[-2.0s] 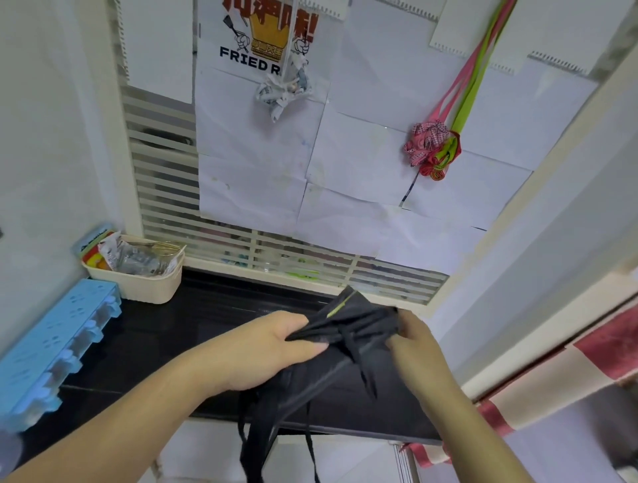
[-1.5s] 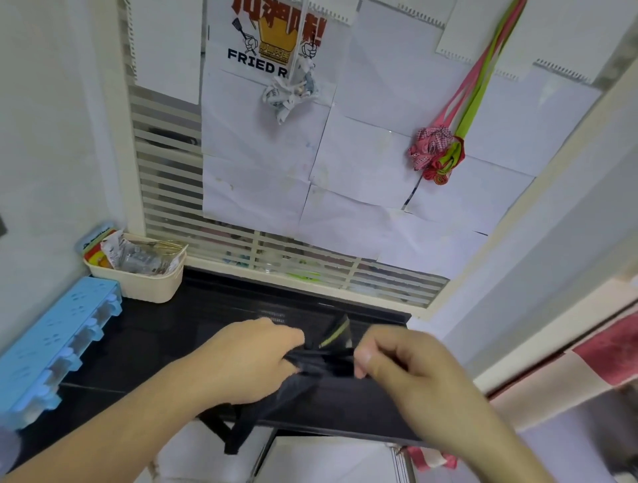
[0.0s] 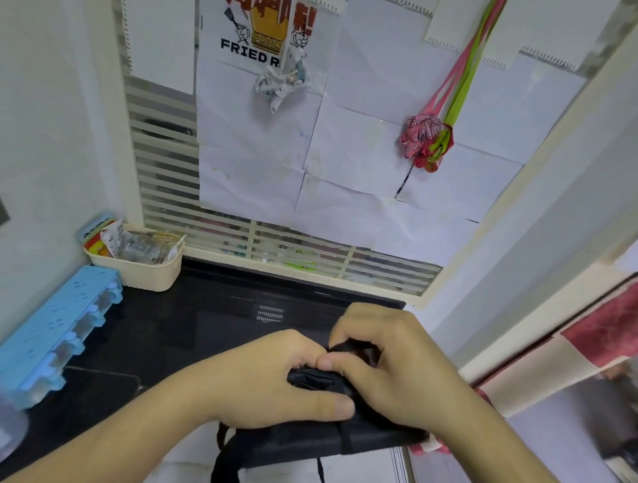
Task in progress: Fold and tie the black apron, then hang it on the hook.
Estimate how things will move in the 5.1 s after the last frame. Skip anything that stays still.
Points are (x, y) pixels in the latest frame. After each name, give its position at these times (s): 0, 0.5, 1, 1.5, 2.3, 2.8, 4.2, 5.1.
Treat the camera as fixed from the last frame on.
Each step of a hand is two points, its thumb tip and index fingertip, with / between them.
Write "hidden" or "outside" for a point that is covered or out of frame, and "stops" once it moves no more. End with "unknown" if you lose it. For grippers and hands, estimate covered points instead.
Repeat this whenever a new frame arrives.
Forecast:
black apron with gold print: (324, 428) (331, 423) (322, 422) (297, 333) (301, 382) (334, 357) (330, 381) (305, 432)
left hand: (347, 398)/(328, 407) (340, 390)/(343, 401) (331, 385)/(294, 400) (293, 306)/(300, 319) (320, 354)/(305, 370) (321, 340)/(338, 337) (334, 341)/(350, 334) (345, 398)/(318, 414)
right hand: (325, 359)/(342, 362) (336, 356)/(325, 360) (337, 282)/(344, 291) (323, 380)/(320, 378) (336, 339)/(344, 366) (356, 390)/(363, 406) (345, 349)/(351, 365) (337, 377)/(346, 384)

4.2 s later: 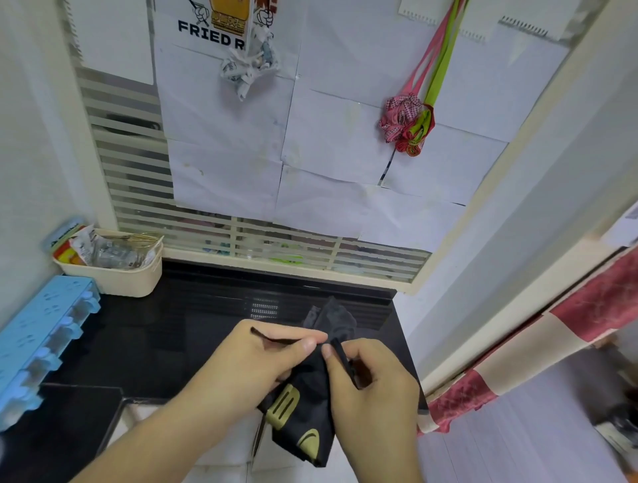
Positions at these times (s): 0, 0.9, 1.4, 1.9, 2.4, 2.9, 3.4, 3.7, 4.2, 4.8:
black apron with gold print: (309, 388) (283, 447) (292, 431) (295, 407) (326, 406) (310, 419) (305, 400) (306, 393) (304, 369) (308, 372)
left hand: (313, 345)/(329, 336) (325, 406)/(298, 424) (314, 376)/(312, 406) (302, 335)/(301, 376) (335, 344)/(320, 379) (322, 355)/(338, 368) (307, 350)/(322, 323) (308, 341)/(318, 314) (281, 326)/(306, 330) (275, 339)/(295, 352)
right hand: (325, 352)/(332, 369) (316, 384)/(325, 391) (307, 365)/(325, 376) (337, 362)/(332, 350) (329, 365)/(346, 366) (324, 361)/(323, 354) (320, 355)/(312, 323) (321, 343)/(321, 326) (333, 337)/(331, 310) (341, 333)/(328, 334)

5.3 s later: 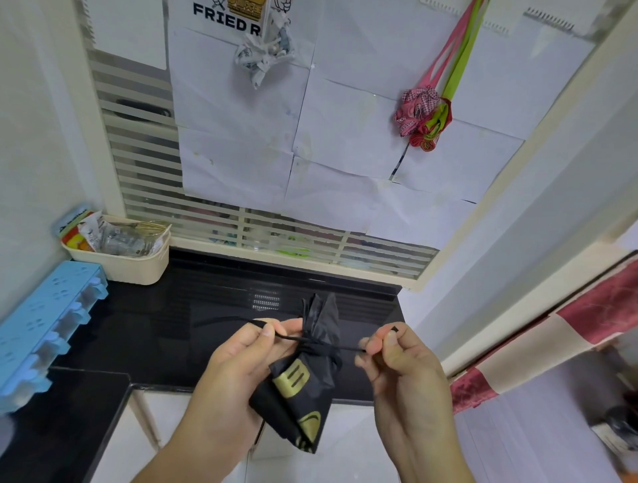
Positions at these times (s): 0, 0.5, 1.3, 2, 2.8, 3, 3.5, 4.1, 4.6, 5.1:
black apron with gold print: (304, 376) (296, 389) (300, 401) (297, 413) (301, 390) (301, 401) (306, 430) (310, 415) (304, 402) (314, 397)
left hand: (275, 331)/(302, 331) (262, 313)/(262, 338) (302, 347)/(316, 351) (303, 321)/(312, 323) (299, 323)/(300, 333) (297, 328)/(301, 339) (325, 376)/(335, 387) (324, 343)/(332, 363) (324, 349)/(327, 331) (322, 380)/(333, 335)
right hand: (378, 333)/(374, 342) (392, 347)/(404, 348) (335, 336)/(318, 343) (310, 351)/(311, 362) (341, 347)/(337, 359) (337, 382)/(338, 388) (326, 338)/(334, 353) (329, 357)/(324, 349) (323, 367)/(328, 347) (331, 377)/(325, 361)

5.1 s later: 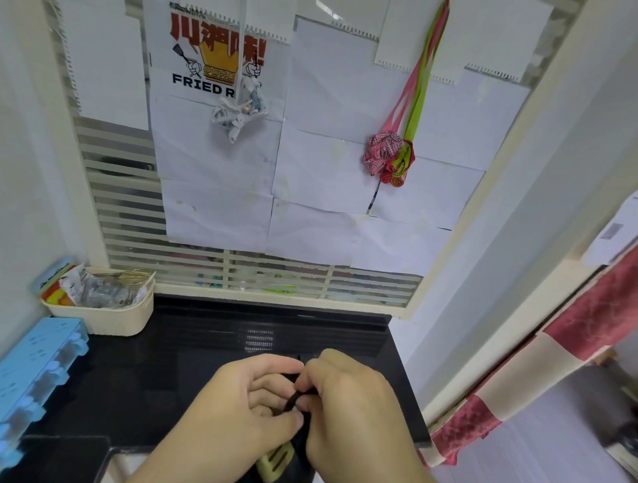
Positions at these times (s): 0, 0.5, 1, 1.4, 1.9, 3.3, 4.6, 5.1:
black apron with gold print: (291, 448) (285, 439) (280, 446) (284, 448) (283, 438) (286, 440) hidden hidden
left hand: (300, 429)/(309, 380) (281, 402)/(296, 386) (278, 395)/(286, 389) (283, 400)/(284, 405) (289, 386)/(260, 370) (252, 410)/(252, 427) unknown
right hand: (308, 425)/(301, 408) (305, 399)/(288, 398) (298, 391)/(294, 400) (299, 388)/(295, 397) (309, 399)/(306, 410) (314, 392)/(310, 372) unknown

